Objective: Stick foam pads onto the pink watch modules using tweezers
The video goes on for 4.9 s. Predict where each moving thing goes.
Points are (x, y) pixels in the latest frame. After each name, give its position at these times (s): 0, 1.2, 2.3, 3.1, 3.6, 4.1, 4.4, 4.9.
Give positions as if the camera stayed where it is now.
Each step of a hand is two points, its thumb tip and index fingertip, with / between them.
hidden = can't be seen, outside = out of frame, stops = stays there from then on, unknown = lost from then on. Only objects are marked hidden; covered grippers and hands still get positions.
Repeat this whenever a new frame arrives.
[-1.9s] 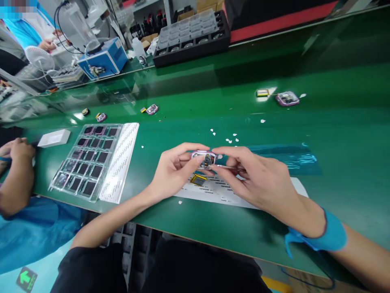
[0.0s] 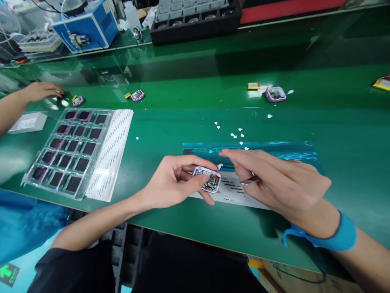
pink watch module with battery: (207, 179) (201, 174) (213, 184) (225, 202) (228, 207) (213, 184) (217, 182) (216, 183)
metal tweezers: (250, 181) (226, 192) (269, 164) (305, 191) (309, 196) (304, 157) (282, 169) (282, 172)
small white foam pad: hidden hidden hidden hidden (242, 187) (228, 165) (211, 180) (209, 180)
left hand: (216, 182)/(219, 172) (209, 179)/(196, 167) (219, 186)/(216, 183) (220, 197)/(227, 197) (224, 203)/(229, 202) (222, 189)/(234, 179) (223, 200)/(235, 170) (222, 197)/(231, 169)
right hand: (243, 159)/(219, 151) (231, 176)/(209, 164) (234, 161)/(240, 185) (285, 182)/(276, 206) (281, 186)/(278, 210) (292, 138)/(268, 159) (253, 157)/(243, 181) (249, 164)/(236, 187)

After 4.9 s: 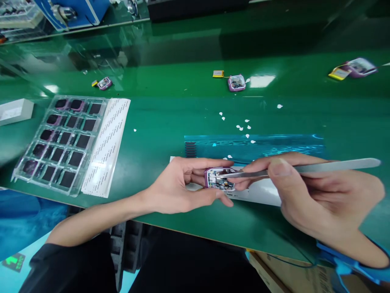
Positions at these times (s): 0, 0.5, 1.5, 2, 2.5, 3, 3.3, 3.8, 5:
pink watch module with battery: (221, 179) (211, 165) (190, 162) (188, 119) (184, 136) (190, 146) (190, 147) (192, 145) (150, 82)
metal tweezers: (300, 169) (273, 165) (239, 159) (287, 170) (261, 198) (236, 201) (235, 204) (235, 202) (244, 189)
small white foam pad: (213, 177) hidden hidden (182, 119) hidden hidden hidden hidden hidden
thin black foam strip: hidden hidden hidden (233, 115) (208, 144) (192, 158) (191, 159) (193, 157) hidden
left hand: (228, 195)/(237, 165) (206, 163)/(218, 160) (182, 159)/(192, 158) (186, 126)/(196, 131) (193, 137)/(178, 144) (196, 146)/(178, 155) (195, 148)/(177, 157) (202, 147)/(191, 139) (160, 80)/(156, 77)

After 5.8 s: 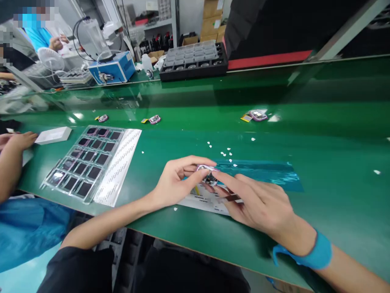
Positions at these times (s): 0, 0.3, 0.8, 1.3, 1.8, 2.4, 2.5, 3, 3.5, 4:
pink watch module with battery: (206, 173) (201, 180) (195, 183) (200, 185) (199, 184) (197, 183) (199, 184) (195, 185) (201, 190) (204, 191)
metal tweezers: (232, 198) (228, 202) (220, 211) (228, 193) (236, 179) (231, 203) (229, 204) (231, 209) (237, 196) (254, 187)
left hand: (211, 170)/(213, 165) (206, 180)/(201, 177) (202, 185)/(199, 182) (207, 184)/(213, 182) (209, 184)/(211, 180) (208, 184)/(202, 178) (209, 185)/(203, 179) (204, 186)/(198, 187) (211, 193)/(202, 191) (213, 196)/(211, 195)
right hand: (224, 185)/(212, 174) (219, 183)/(212, 188) (218, 188)/(206, 185) unknown

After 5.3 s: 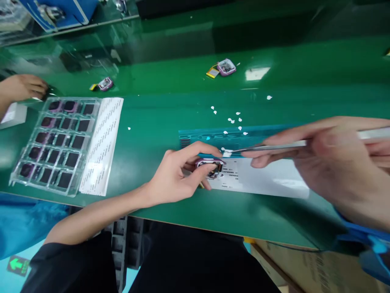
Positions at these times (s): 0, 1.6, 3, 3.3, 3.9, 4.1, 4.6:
pink watch module with battery: (209, 167) (201, 136) (172, 108) (183, 125) (187, 135) (188, 138) (190, 139)
metal tweezers: (311, 143) (316, 133) (305, 159) (260, 202) (242, 192) (244, 195) (246, 195)
small white foam pad: (227, 154) hidden (170, 107) hidden hidden hidden hidden
thin black foam strip: hidden hidden (220, 110) (193, 147) (190, 148) (191, 150) (192, 151)
left hand: (218, 167)/(219, 161) (198, 138)/(203, 126) (175, 112)/(184, 117) (183, 122)/(181, 130) (194, 136)/(180, 142) (199, 137)/(177, 144) (197, 140)/(182, 146)
right hand: (296, 127)/(258, 140) (277, 126)/(250, 132) (285, 156)/(264, 124) (246, 178)/(224, 160) (231, 180)/(208, 170) (234, 176)/(206, 173) (248, 182)/(213, 169)

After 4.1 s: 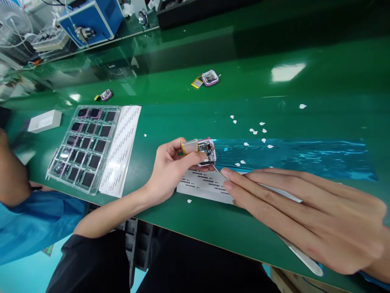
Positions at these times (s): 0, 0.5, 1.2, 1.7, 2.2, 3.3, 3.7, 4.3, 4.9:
pink watch module with battery: (205, 152) (206, 153) (206, 151) (207, 153) (211, 157) (209, 164) (158, 81) (141, 86) (141, 86)
pink watch module with battery: (210, 78) (210, 78) (210, 78) (210, 78) (210, 78) (210, 78) (210, 78) (177, 82) (224, 165)
metal tweezers: (268, 221) (269, 222) (260, 215) (268, 211) (303, 195) (277, 214) (280, 208) (293, 200) (257, 188)
left hand: (217, 153)/(193, 157) (214, 155)/(198, 159) (219, 151)/(201, 154) (220, 154)/(202, 149) (232, 158)/(200, 157) (224, 166)/(200, 164) (160, 92)/(157, 80) (176, 85)/(174, 83) (243, 167)/(226, 154)
right hand: (255, 196)/(223, 190) (272, 206)/(232, 190) (248, 197)/(220, 190) (257, 189)/(232, 180) (258, 175)/(230, 174) (251, 193)/(226, 181) (257, 185)/(238, 180) (255, 166)/(248, 161) (250, 170)/(236, 166)

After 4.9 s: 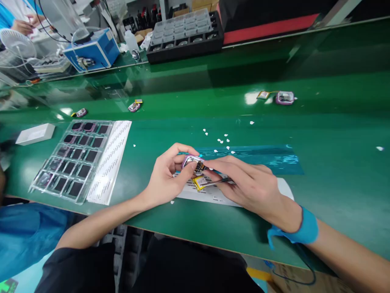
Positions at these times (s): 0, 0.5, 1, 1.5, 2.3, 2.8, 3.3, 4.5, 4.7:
pink watch module with battery: (193, 164) (191, 165) (194, 166) (198, 176) (193, 176) (195, 181) (205, 190) (211, 196) (203, 188)
metal tweezers: (218, 181) (210, 186) (224, 175) (218, 190) (210, 199) (226, 201) (244, 153) (309, 191) (325, 182)
small white foam pad: hidden hidden hidden hidden hidden hidden hidden (246, 190) (239, 174)
left hand: (206, 165)/(196, 157) (195, 163)/(197, 161) (199, 165)/(198, 160) (207, 179)/(208, 170) (201, 177)/(195, 171) (200, 179)/(194, 181) (213, 190)/(210, 187) (214, 195)/(223, 199) (210, 188)/(218, 187)
right hand: (214, 169)/(203, 166) (221, 170)/(200, 171) (209, 167)/(207, 169) (228, 171)/(206, 169) (218, 183)/(198, 172) (209, 179)/(198, 175) (221, 152)/(222, 175) (286, 181)/(271, 203) (303, 167)/(271, 182)

